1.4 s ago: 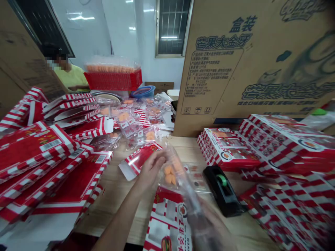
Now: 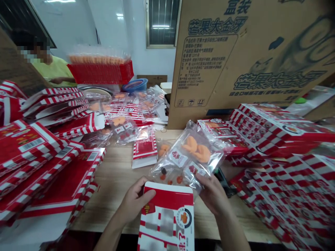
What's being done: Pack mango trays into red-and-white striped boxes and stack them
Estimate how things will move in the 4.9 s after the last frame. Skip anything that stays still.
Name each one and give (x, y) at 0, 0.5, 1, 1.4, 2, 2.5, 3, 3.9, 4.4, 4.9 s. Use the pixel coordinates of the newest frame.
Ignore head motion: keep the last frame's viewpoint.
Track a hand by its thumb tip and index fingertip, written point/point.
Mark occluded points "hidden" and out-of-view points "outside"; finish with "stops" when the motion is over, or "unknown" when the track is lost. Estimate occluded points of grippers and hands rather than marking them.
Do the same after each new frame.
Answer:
clear plastic mango tray: (187, 159) (196, 165) (184, 187) (199, 174) (182, 162) (182, 171) (154, 231) hidden hidden hidden
red-and-white striped window box: (167, 222) (148, 223) (147, 216) (153, 217) (163, 226) (170, 231) (159, 228) (154, 216) stops
clear plastic mango tray: (124, 130) (124, 130) (124, 130) (124, 130) (124, 130) (124, 130) (124, 130) (124, 130) (141, 142) (191, 152)
left hand: (157, 190)/(155, 189) (142, 174)/(142, 178) (148, 171)/(149, 172) (152, 173)/(152, 177) (146, 181)/(148, 186) (154, 189)/(150, 199) (140, 182)/(141, 193) (125, 136)/(127, 137) (111, 141)/(112, 145) (140, 159)/(138, 150)
right hand: (195, 171)/(194, 163) (201, 167)/(200, 153) (193, 183)/(196, 198) (189, 186)/(190, 195) (188, 180)/(189, 188) (196, 146)/(201, 130) (182, 192)/(170, 203) (164, 181)/(163, 174) (171, 172)/(177, 156) (199, 170)/(195, 167)

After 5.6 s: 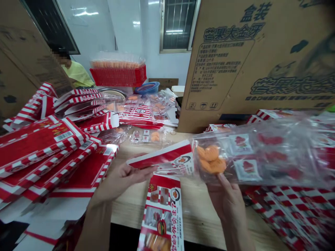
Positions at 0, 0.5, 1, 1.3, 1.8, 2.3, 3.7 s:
clear plastic mango tray: (251, 155) (224, 151) (219, 148) (228, 141) (192, 163) (188, 166) (191, 165)
red-and-white striped window box: (163, 160) (135, 228) (146, 211) (174, 214) (167, 226) (169, 232) (171, 229)
left hand: (146, 172)/(139, 177) (140, 230)/(174, 230) (145, 166)/(148, 170) (165, 171)/(164, 159) (157, 175)/(155, 175) (165, 181)/(162, 192) (156, 182)/(152, 191)
right hand: (217, 169)/(218, 158) (204, 168)/(208, 157) (213, 163)/(207, 157) (209, 153)/(208, 148) (198, 187)/(193, 184) (200, 153)/(211, 135) (210, 162)/(218, 151)

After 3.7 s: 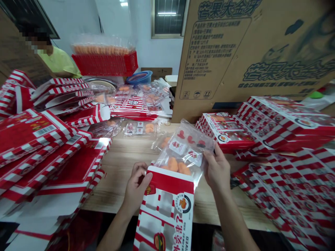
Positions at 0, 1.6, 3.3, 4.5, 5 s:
clear plastic mango tray: (184, 153) (161, 223) hidden hidden hidden
red-and-white striped window box: (166, 213) (164, 216) (155, 193) stops
clear plastic mango tray: (165, 143) (165, 143) (174, 153) (186, 171) (185, 176)
red-and-white striped window box: (87, 116) (87, 116) (89, 112) (140, 135) (135, 123)
left hand: (150, 172)/(147, 181) (153, 172)/(146, 180) (114, 106)/(113, 108) (131, 132)/(128, 138) (115, 122)/(112, 124)
right hand: (203, 149)/(210, 139) (180, 187)/(185, 206) (181, 147)/(182, 147) (210, 153)/(203, 152) (188, 196)/(179, 175)

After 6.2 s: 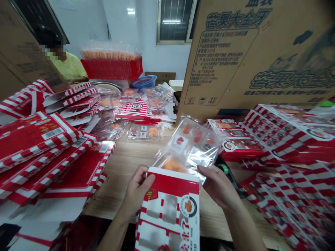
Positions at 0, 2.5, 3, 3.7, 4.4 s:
red-and-white striped window box: hidden (185, 169) (184, 162) (185, 157) hidden
red-and-white striped window box: hidden (185, 166) (185, 159) (185, 153) hidden
red-and-white striped window box: (169, 215) (185, 158) (185, 152) (187, 148) (184, 146)
right hand: (199, 164)/(195, 160) (185, 151)/(190, 143) (179, 170)/(184, 156) (193, 156)/(195, 151) (188, 153)/(187, 151)

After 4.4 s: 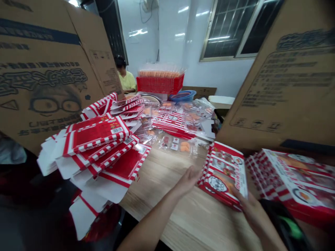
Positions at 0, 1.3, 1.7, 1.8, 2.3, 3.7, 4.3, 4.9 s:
bunch of empty red-and-white striped boxes: (95, 139) (103, 140) (103, 147) (106, 151) (159, 168) (173, 207) (163, 188) (168, 179)
red-and-white striped window box: hidden hidden hidden hidden hidden (163, 204) (157, 197) (162, 189)
left hand: (200, 173)/(196, 168) (65, 163)/(64, 162) (85, 168)/(65, 159) (84, 166)/(72, 156) (93, 147)/(92, 139) (164, 198)/(166, 184) (172, 204)/(174, 180) (166, 189)/(157, 167)

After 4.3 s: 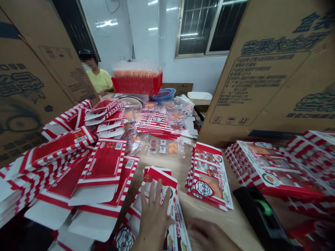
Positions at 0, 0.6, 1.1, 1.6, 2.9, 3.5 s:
clear plastic mango tray: (163, 147) (163, 145) (160, 153) hidden (188, 162) (190, 173)
bunch of empty red-and-white striped boxes: (157, 216) (161, 206) stops
red-and-white striped window box: (152, 213) (156, 202) (164, 201) (163, 201) (184, 234) (182, 232)
left hand: (168, 215)/(167, 189) (160, 201)/(147, 178) (149, 190)/(149, 182) (149, 186)/(143, 171) (170, 185)/(167, 194) (167, 181)/(164, 189)
right hand: (186, 223)/(180, 219) (159, 155)/(160, 151) (165, 150)/(166, 147) unknown

